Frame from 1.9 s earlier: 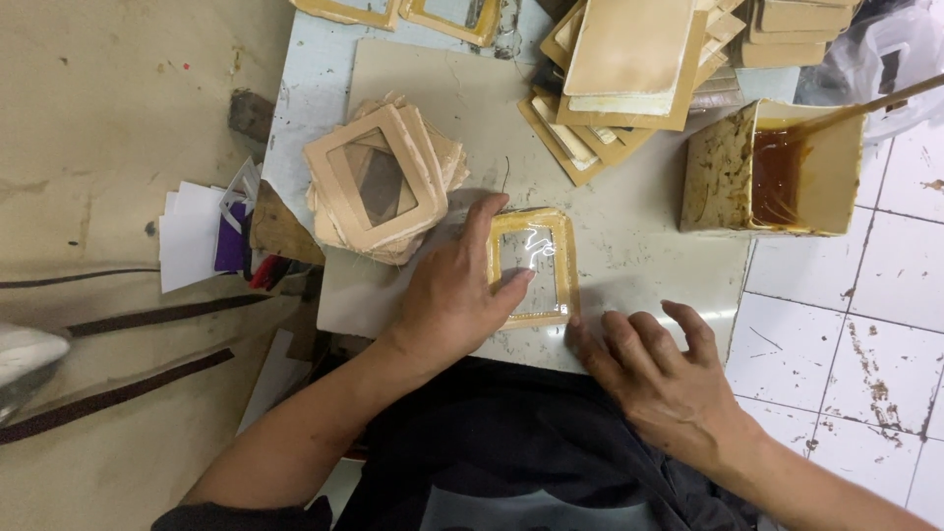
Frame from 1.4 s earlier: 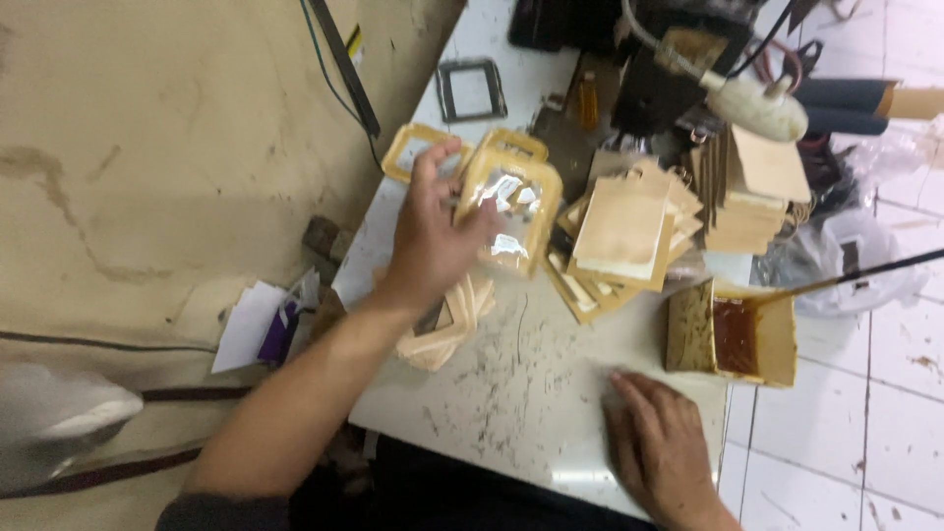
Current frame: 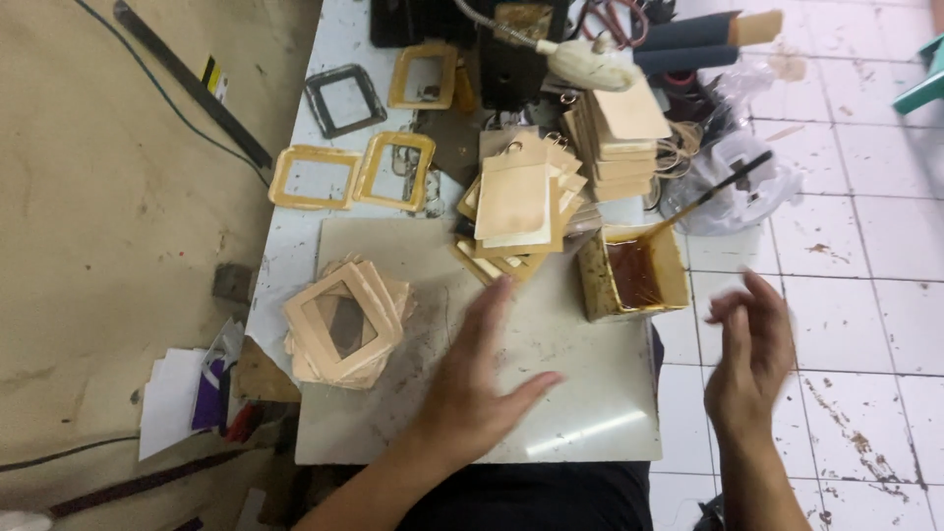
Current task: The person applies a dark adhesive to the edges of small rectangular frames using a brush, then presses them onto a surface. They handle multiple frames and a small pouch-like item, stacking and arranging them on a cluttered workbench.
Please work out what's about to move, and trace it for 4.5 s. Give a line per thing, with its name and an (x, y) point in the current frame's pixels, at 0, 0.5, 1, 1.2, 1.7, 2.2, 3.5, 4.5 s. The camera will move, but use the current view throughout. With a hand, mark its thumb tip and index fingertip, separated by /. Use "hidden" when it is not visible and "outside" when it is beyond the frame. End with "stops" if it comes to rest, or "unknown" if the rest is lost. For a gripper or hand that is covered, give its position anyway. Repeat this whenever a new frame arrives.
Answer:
tan card holder with metal ring: (515, 199) (515, 199) (515, 199) (515, 199) (531, 195) (530, 344) (523, 395) (526, 390)
tan glue-coated window frame: (314, 178) (314, 178) (314, 178) (314, 178) (314, 178) (314, 178) (328, 183) (349, 185)
left hand: (552, 378)/(501, 281) (650, 317)/(654, 196) (657, 322)/(667, 195) (644, 343)/(679, 215) (503, 204)/(469, 181) (509, 382)/(473, 356) (358, 209)/(355, 219) (319, 188)/(334, 170)
right hand: (730, 313)/(737, 283) (692, 284)/(674, 304) (691, 331)/(688, 295) (654, 325)/(729, 261) (688, 318)/(776, 261) (584, 393)/(634, 310) (554, 404)/(578, 315) (553, 404)/(568, 315)

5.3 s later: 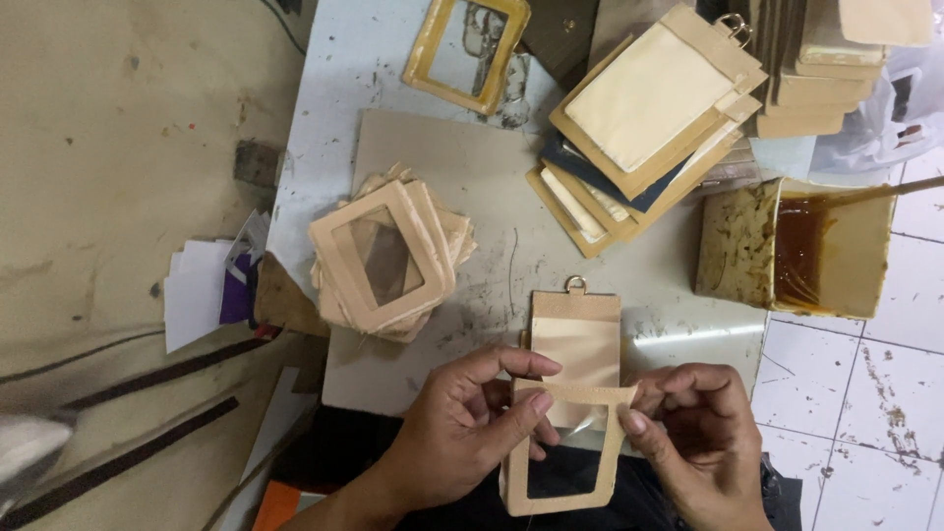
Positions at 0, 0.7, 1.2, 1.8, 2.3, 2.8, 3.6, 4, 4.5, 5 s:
tan card holder with metal ring: (575, 354) (577, 387) (579, 376) (581, 376) (575, 377) (571, 378) (601, 382) (605, 399) (635, 425) (658, 444)
tan glue-coated window frame: (566, 447) (582, 391) (583, 372) (582, 372) (569, 374) (565, 374) (610, 384) (620, 406) (662, 445) (693, 474)
left hand: (550, 401)/(559, 372) (534, 376)/(527, 386) (534, 366)/(527, 380) (534, 364)/(528, 377) (530, 357)/(522, 372) (528, 358)/(513, 366) (593, 337)/(572, 319) (601, 333)/(579, 321) (640, 358)/(636, 360) (661, 377)/(658, 378)
right hand: (632, 420)/(666, 394) (631, 373)/(659, 364) (632, 364)/(659, 357) (634, 365)/(652, 352) (633, 362)/(655, 350) (631, 361)/(652, 351) (637, 373)/(668, 342) (641, 378)/(669, 350) (669, 394)/(695, 377) (686, 398)/(711, 379)

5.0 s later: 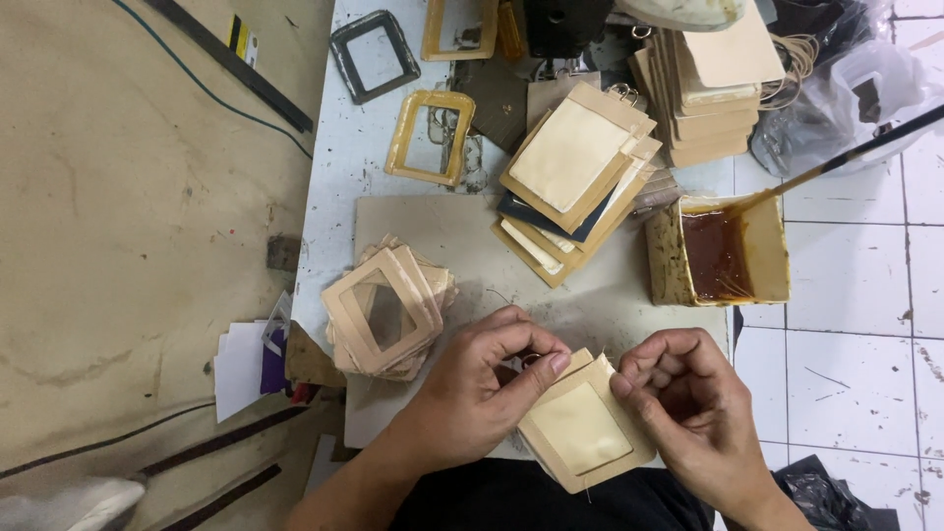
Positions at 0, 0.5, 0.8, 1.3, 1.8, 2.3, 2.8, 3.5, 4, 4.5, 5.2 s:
tan card holder with metal ring: (581, 419) (578, 417) (578, 415) (577, 401) (583, 397) (583, 392) (582, 392) (560, 392) (571, 385) (573, 385) (579, 390)
tan glue-coated window frame: (584, 426) (583, 426) (582, 424) (580, 409) (586, 405) (586, 400) (584, 400) (562, 404) (570, 395) (572, 396) (578, 400)
left hand: (566, 357)/(570, 361) (565, 357)/(569, 363) (565, 357)/(569, 361) (564, 354)/(569, 353) (570, 351)/(569, 351) (567, 347)/(564, 344) (566, 348)/(567, 348) (575, 331)/(572, 323) (512, 371)/(507, 346) (519, 359)/(512, 338) (520, 360)/(525, 344)
right hand: (621, 385)/(638, 363) (606, 395)/(655, 360) (602, 393)/(658, 349) (600, 384)/(649, 337) (605, 381)/(647, 329) (602, 379)/(645, 326) (607, 366)/(637, 308) (603, 351)/(624, 280) (630, 333)/(659, 269) (638, 345)/(675, 278) (643, 339)/(669, 279)

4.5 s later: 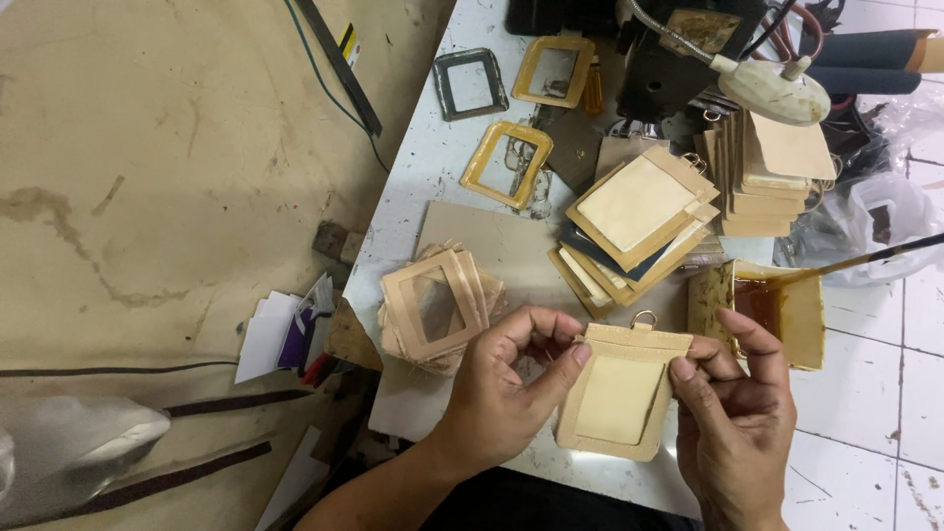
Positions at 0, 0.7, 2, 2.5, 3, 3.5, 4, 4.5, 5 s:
tan card holder with metal ring: (622, 391) (626, 397) (632, 386) (636, 386) (638, 387) (646, 383) (631, 384) (636, 390) (636, 395)
tan glue-coated window frame: (619, 400) (624, 405) (631, 395) (634, 395) (638, 396) (644, 392) (628, 393) (635, 399) (632, 404)
left hand: (586, 352)/(580, 334) (585, 354)/(589, 342) (583, 334)/(587, 326) (590, 336)/(592, 328) (585, 336)/(589, 330) (595, 351)/(601, 326) (589, 348)/(589, 339) (593, 348)/(598, 342) (594, 347)/(601, 340)
right hand: (682, 368)/(725, 316) (688, 364)/(719, 316) (702, 355)/(728, 313) (703, 350)/(728, 310) (706, 351)/(735, 310) (715, 352)/(747, 313) (699, 345)/(698, 324) (703, 343)/(702, 326) (703, 350)/(703, 335)

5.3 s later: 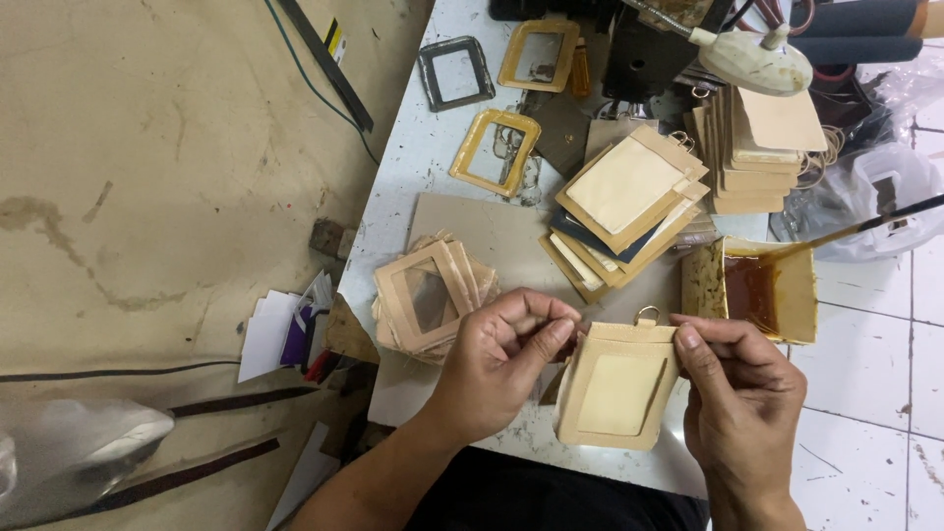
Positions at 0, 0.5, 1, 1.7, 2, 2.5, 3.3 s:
tan card holder with metal ring: (619, 383) (613, 377) (607, 376) (614, 375) (605, 376) (597, 375) (583, 344)
tan glue-coated window frame: (617, 392) (610, 386) (604, 385) (612, 385) (604, 385) (596, 384) (583, 354)
left hand: (569, 334)/(576, 324) (598, 346)/(585, 328) (575, 333)/(567, 321) (583, 336)/(575, 322) (596, 341)/(589, 318) (597, 335)/(595, 319) (552, 291)/(575, 287)
right hand: (686, 335)/(686, 325) (683, 333)/(682, 327) (699, 345)/(708, 301) (685, 344)/(712, 302) (673, 343)/(700, 298) (662, 334)/(700, 293) (650, 355)/(692, 300)

